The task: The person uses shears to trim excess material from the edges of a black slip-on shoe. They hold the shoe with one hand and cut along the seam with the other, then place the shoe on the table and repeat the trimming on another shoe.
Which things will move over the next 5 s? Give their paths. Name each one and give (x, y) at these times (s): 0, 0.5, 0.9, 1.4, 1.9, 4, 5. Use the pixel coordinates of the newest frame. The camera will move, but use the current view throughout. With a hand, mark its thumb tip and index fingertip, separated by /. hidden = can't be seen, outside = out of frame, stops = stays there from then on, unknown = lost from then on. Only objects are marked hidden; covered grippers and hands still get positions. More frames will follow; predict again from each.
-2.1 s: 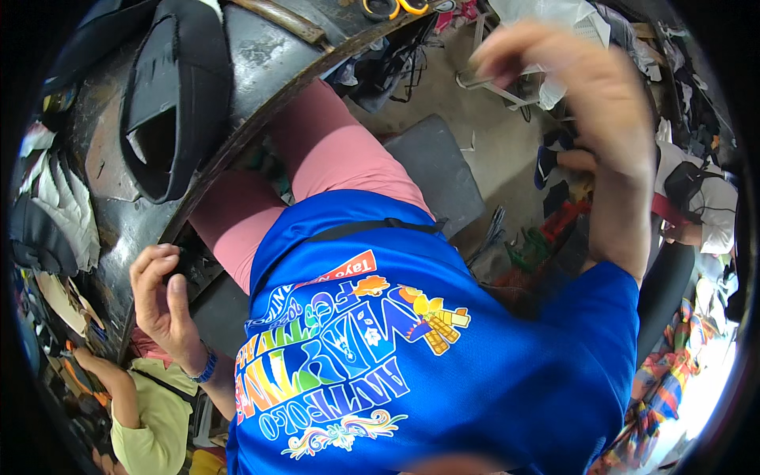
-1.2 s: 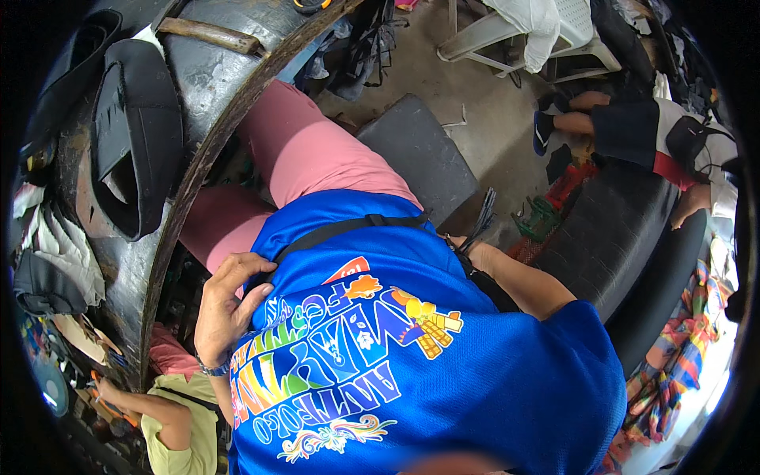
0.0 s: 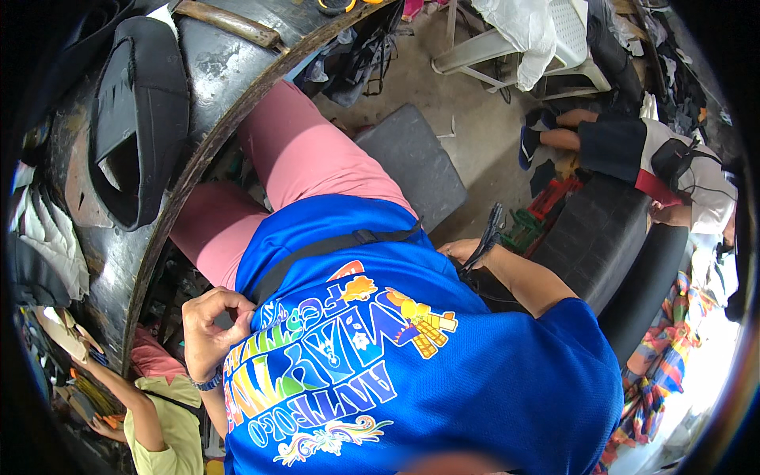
left hand: (248, 317)/(245, 311) (251, 309)/(248, 301) (253, 304)/(249, 299) (256, 331)/(240, 302) (260, 326)/(244, 296) (243, 316)/(225, 288) (261, 279)/(252, 268)
right hand: (437, 266)/(420, 266) (438, 265)/(421, 264) (436, 263)/(421, 266) (442, 273)/(425, 268) (440, 271)/(426, 270) (452, 223)/(445, 225) (164, 203)/(147, 191)

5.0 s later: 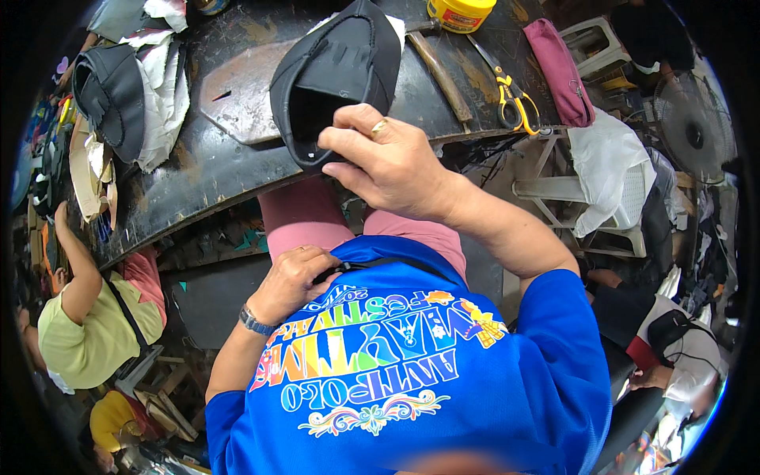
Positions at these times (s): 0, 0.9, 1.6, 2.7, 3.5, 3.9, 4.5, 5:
black slip-on shoe upper: (336, 83) (331, 136) (326, 138) (333, 144) (340, 163) (354, 157) (337, 153) (300, 148)
left hand: (337, 278)/(335, 265) (271, 153)/(277, 148) (253, 128)/(266, 128) (305, 93)/(305, 63) (301, 180)/(325, 138) (329, 161)/(325, 105) (292, 111)/(282, 83) (229, 113)/(227, 88)
right hand: (336, 167)/(337, 148) (360, 240)/(350, 209) (339, 129)/(320, 93) (342, 137)/(346, 71) (369, 131)/(344, 97) (374, 122)/(358, 92) (501, 84)/(509, 70) (523, 115)/(534, 116)

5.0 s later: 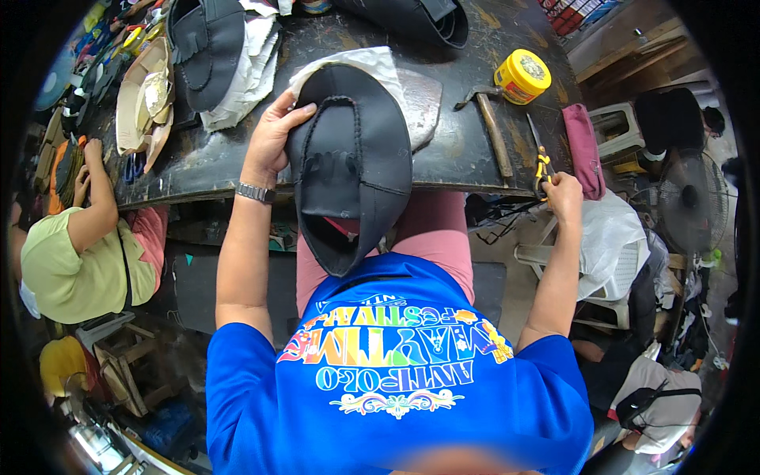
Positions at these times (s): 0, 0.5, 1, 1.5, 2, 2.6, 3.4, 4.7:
black slip-on shoe upper: (349, 164) (343, 177) (352, 174) (353, 179) (354, 179) (357, 182) (348, 184) (342, 191)
yellow-handled shears: (541, 158) (492, 193) (426, 216) (426, 218) (426, 216) (428, 221) (422, 217) (412, 209)
left hand: (310, 108)/(313, 85) (296, 120)/(299, 92) (302, 119)/(302, 93) (304, 119)/(304, 95) (311, 120)/(314, 96) (317, 120)/(321, 93) (313, 123)/(322, 94) (312, 132)/(320, 107)
right hand: (545, 184)/(553, 186) (496, 226)/(473, 204) (425, 254)/(404, 226) (432, 256)/(400, 226) (435, 253)/(407, 227) (431, 257)/(419, 243) (436, 252)/(415, 235) (426, 240)/(394, 224)

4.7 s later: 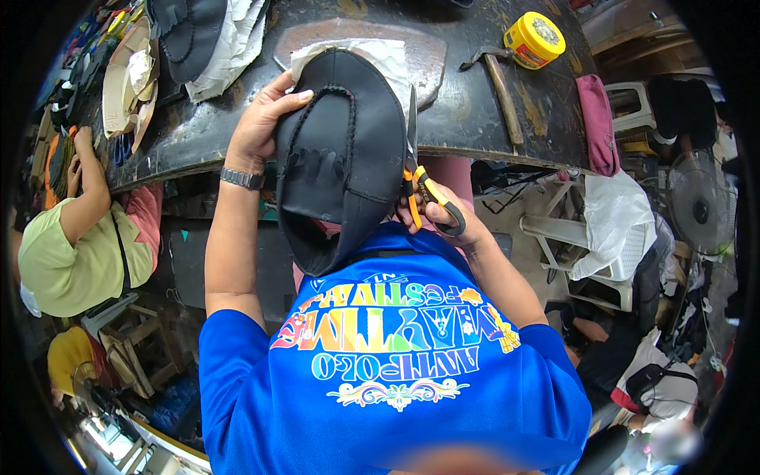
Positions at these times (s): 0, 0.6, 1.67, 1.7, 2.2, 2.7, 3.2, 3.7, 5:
black slip-on shoe upper: (340, 157) (339, 159) (344, 171) (345, 172) (342, 178) (334, 184) stops
yellow-handled shears: (416, 176) (421, 185) (438, 195) (437, 194) (445, 197) (447, 199) (447, 195) (449, 202) (455, 203)
left hand: (305, 94)/(314, 68) (310, 95)/(319, 68) (330, 111)/(347, 86) (333, 114)/(350, 89) (340, 129)/(359, 102) (344, 143)/(366, 117) (354, 153)/(377, 127) (359, 154)/(382, 128) (360, 159)/(381, 131)
right hand: (431, 209)/(396, 191) (437, 219)/(407, 199) (451, 232)/(424, 205) (452, 232)/(423, 203) (455, 236)/(440, 212) (458, 238)/(440, 209) (461, 236)/(457, 214) (459, 242)/(454, 218) (470, 238)/(465, 219)

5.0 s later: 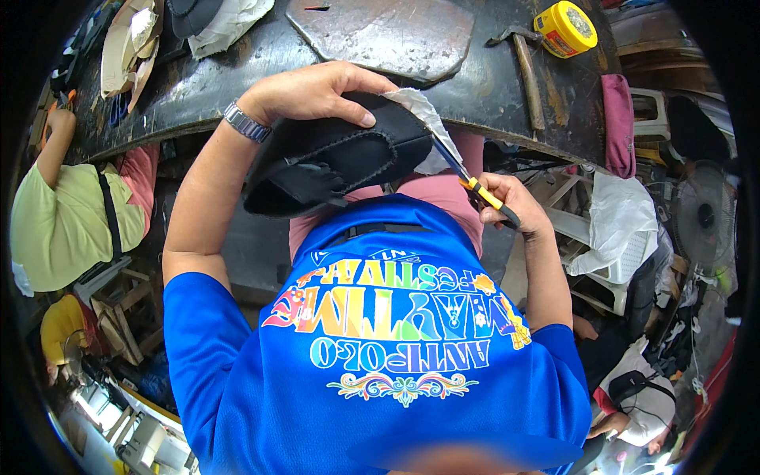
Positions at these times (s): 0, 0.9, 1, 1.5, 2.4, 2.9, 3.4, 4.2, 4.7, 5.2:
black slip-on shoe upper: (338, 154) (349, 154) (347, 154) (347, 155) (352, 172) (353, 175) (346, 174) (345, 183) (346, 183) (366, 128)
yellow-handled shears: (468, 182) (455, 184) (454, 184) (453, 179) (457, 182) (455, 178) (457, 180) (459, 168) (449, 163) (537, 121)
left hand: (374, 125)/(398, 98) (374, 141)/(417, 96) (369, 140)/(414, 95) (373, 140)/(428, 83) (380, 161)/(430, 100) (386, 167)/(431, 102) (354, 168)/(358, 152) (366, 180)/(367, 164) (367, 180)/(360, 168) (321, 89)/(339, 84)
right hand: (481, 220)/(475, 199) (477, 226)/(443, 190) (476, 224)/(442, 190) (470, 218)/(451, 195) (476, 218)/(464, 201) (470, 214)/(475, 199) (475, 214)/(478, 196) (478, 202)/(483, 181) (473, 197)/(483, 173) (527, 157)/(535, 147)

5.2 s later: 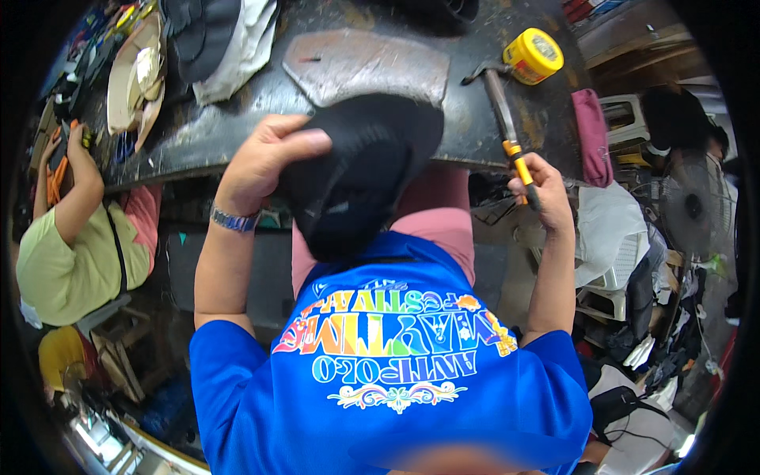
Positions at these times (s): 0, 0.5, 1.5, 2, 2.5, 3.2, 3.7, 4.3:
black slip-on shoe upper: (359, 172) (377, 93) (375, 15) outside outside outside stops
yellow-handled shears: (513, 148) (558, 125) stops
left hand: (318, 138)/(332, 133) (303, 89)/(322, 83) (283, 13)/outside (345, 107)/(345, 92) (348, 104)/(348, 92) outside outside outside
right hand: (507, 183)/(514, 173) (560, 152)/(564, 150) (461, 101)/(463, 83) (475, 46)/(480, 29) (443, 28)/outside (404, 88)/(412, 63) stops

